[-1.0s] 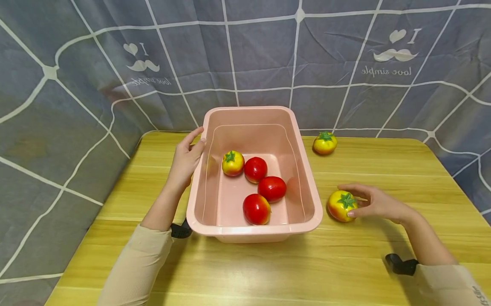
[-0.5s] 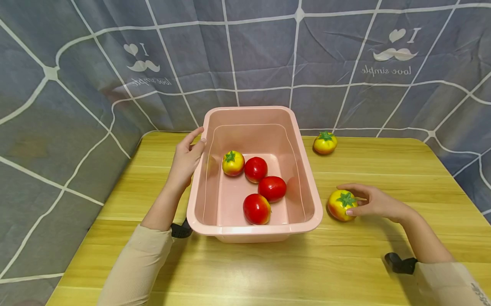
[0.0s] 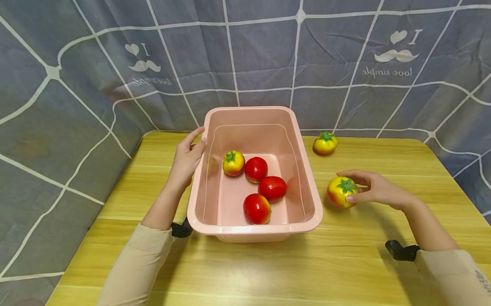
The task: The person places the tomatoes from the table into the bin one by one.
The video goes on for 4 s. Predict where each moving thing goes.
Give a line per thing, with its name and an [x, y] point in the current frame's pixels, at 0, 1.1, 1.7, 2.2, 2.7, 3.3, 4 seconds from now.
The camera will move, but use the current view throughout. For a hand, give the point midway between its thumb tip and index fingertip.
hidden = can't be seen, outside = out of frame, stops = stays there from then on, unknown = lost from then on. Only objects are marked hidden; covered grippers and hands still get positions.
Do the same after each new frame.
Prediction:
yellow-red tomato with green stem: [342, 192] [318, 139] [286, 139] [266, 143] [230, 184] stops
right hand: [341, 187] [316, 135] [282, 133] [261, 139] [261, 139] [306, 127] [334, 134]

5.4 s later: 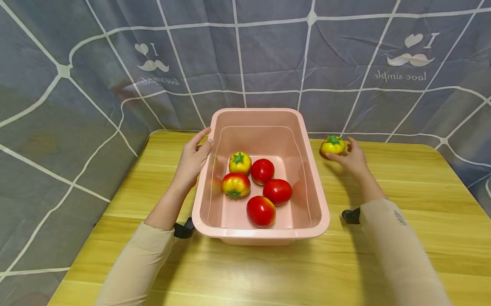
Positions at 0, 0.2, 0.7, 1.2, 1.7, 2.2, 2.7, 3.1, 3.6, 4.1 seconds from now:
yellow-red tomato with green stem: [333, 148] [334, 147] [334, 147] [331, 148] [327, 144] [334, 131] [336, 123] [329, 126] [305, 139] [283, 156]
right hand: [336, 145] [335, 143] [334, 143] [332, 144] [328, 139] [334, 125] [335, 117] [328, 119] [305, 131] [285, 146]

